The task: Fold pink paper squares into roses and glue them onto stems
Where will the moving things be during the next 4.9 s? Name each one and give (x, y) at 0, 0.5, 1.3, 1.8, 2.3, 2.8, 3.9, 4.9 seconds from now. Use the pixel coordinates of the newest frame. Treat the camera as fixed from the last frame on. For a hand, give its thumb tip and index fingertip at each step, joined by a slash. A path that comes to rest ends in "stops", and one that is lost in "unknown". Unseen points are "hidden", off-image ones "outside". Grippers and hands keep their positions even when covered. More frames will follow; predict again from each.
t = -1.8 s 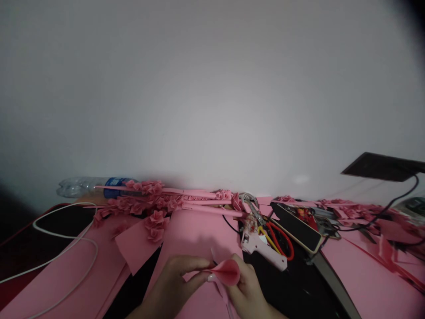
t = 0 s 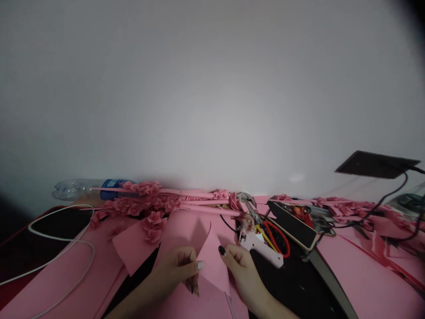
creased pink paper square: (212, 261) (209, 257) (203, 247) (210, 269) (209, 272) (208, 276) (201, 272) (197, 262)
left hand: (209, 266)/(193, 272) (209, 259)/(194, 269) (199, 243)/(193, 252) (207, 265)/(197, 275) (205, 264)/(196, 273) (201, 272)/(192, 278) (200, 253)/(187, 261) (197, 243)/(187, 253)
right hand: (220, 248)/(232, 266) (217, 250)/(229, 269) (212, 256)/(224, 282) (212, 258)/(224, 274) (215, 252)/(224, 270) (217, 250)/(222, 269) (223, 246)/(229, 259) (210, 265)/(215, 264)

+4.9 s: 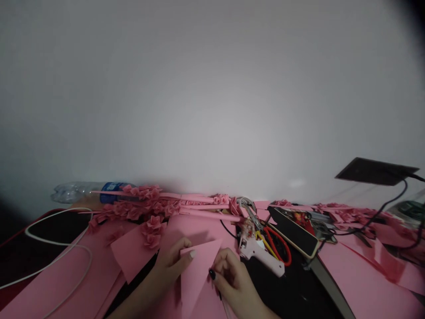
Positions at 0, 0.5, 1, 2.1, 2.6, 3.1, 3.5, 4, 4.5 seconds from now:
creased pink paper square: (197, 269) (192, 276) (187, 266) (204, 273) (206, 282) (210, 281) (211, 272) (210, 272) (207, 265)
left hand: (197, 249)/(186, 260) (197, 253)/(201, 257) (193, 242)/(195, 244) (203, 263)/(204, 265) unknown
right hand: (209, 273)/(215, 271) (213, 267)/(216, 271) (214, 265)/(215, 270) (213, 270)/(212, 261) (216, 272)/(212, 276) (219, 265)/(212, 260) (224, 267)/(221, 257) (230, 262)/(224, 261) (216, 266)/(212, 251)

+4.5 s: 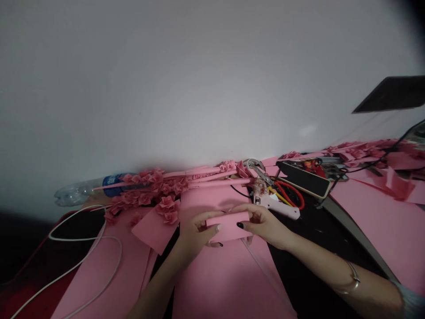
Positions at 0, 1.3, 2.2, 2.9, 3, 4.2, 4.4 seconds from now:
creased pink paper square: (228, 227) (227, 228) (227, 227) (227, 226) (227, 226) (236, 245) (238, 248)
left hand: (223, 226)/(222, 214) (223, 230)/(222, 215) (223, 231)/(222, 216) (224, 234)/(222, 219) (224, 233)/(222, 219) (226, 249)/(229, 245) (226, 251)/(229, 249)
right hand: (237, 225)/(231, 214) (237, 228)/(230, 216) (236, 229)/(227, 214) (236, 228)/(229, 215) (236, 228)/(229, 215) (235, 236)/(242, 242) (235, 234)/(245, 243)

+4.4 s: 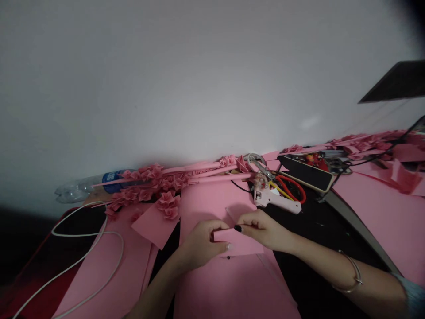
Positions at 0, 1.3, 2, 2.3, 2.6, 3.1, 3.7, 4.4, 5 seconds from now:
creased pink paper square: (238, 242) (234, 238) (233, 225) (233, 224) (230, 219) (227, 220) (232, 216) (232, 228) (231, 233)
left hand: (226, 246)/(229, 243) (222, 222)/(209, 233) (222, 221)/(225, 216) (233, 240)/(229, 209) (229, 229)/(226, 207) unknown
right hand: (235, 228)/(245, 238) (237, 221)/(256, 230) (244, 207)/(258, 220) (245, 204)/(254, 218) (252, 208)/(248, 215) (238, 217)/(243, 219) (242, 208)/(242, 214) (237, 219)/(233, 217) (253, 217)/(241, 220)

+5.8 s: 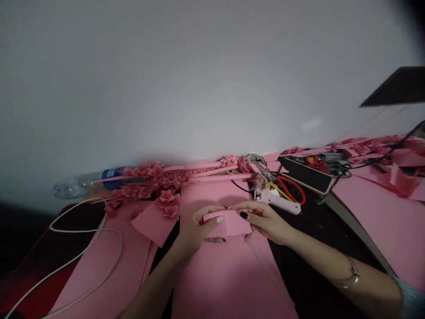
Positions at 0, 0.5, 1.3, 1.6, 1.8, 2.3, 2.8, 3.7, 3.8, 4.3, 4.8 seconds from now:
left hand: (223, 217)/(224, 210) (226, 223)/(224, 209) (223, 222)/(223, 209) (225, 221)/(222, 209) (224, 222)/(223, 210) (223, 220)/(221, 209) (223, 221)/(222, 210) (224, 222)/(222, 211) (224, 223)/(222, 211) (220, 224)/(219, 205) (219, 225)/(219, 205)
right hand: (241, 215)/(230, 209) (237, 222)/(228, 207) (237, 220)/(228, 208) (238, 218)/(229, 206) (238, 218)/(229, 206) (240, 217)/(230, 198) (239, 219)/(230, 207) (237, 221)/(228, 209) (236, 222)/(226, 208) (236, 221)/(231, 213) (236, 224)/(231, 216)

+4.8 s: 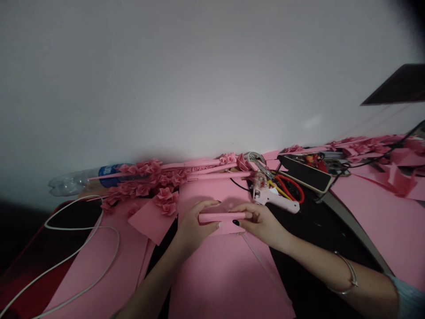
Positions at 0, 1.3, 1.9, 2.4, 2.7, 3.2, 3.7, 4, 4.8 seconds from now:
creased pink paper square: (224, 222) (234, 247) (227, 230) (227, 226) (227, 232) (226, 230) (227, 217) (229, 214) (229, 211)
left hand: (217, 223)/(217, 203) (227, 243)/(234, 217) (221, 229)/(223, 210) (222, 225)/(224, 219) (224, 222)/(226, 227) (217, 213)/(197, 225) (212, 208)/(206, 196) (223, 226)/(222, 200) (222, 222)/(218, 199)
right hand: (235, 223)/(230, 214) (231, 235)/(252, 239) (240, 213)/(254, 229) (232, 224)/(241, 229) (232, 228)/(244, 232) (231, 225)/(243, 229) (235, 214)/(241, 219) (237, 210)/(239, 213) (234, 231)/(234, 209)

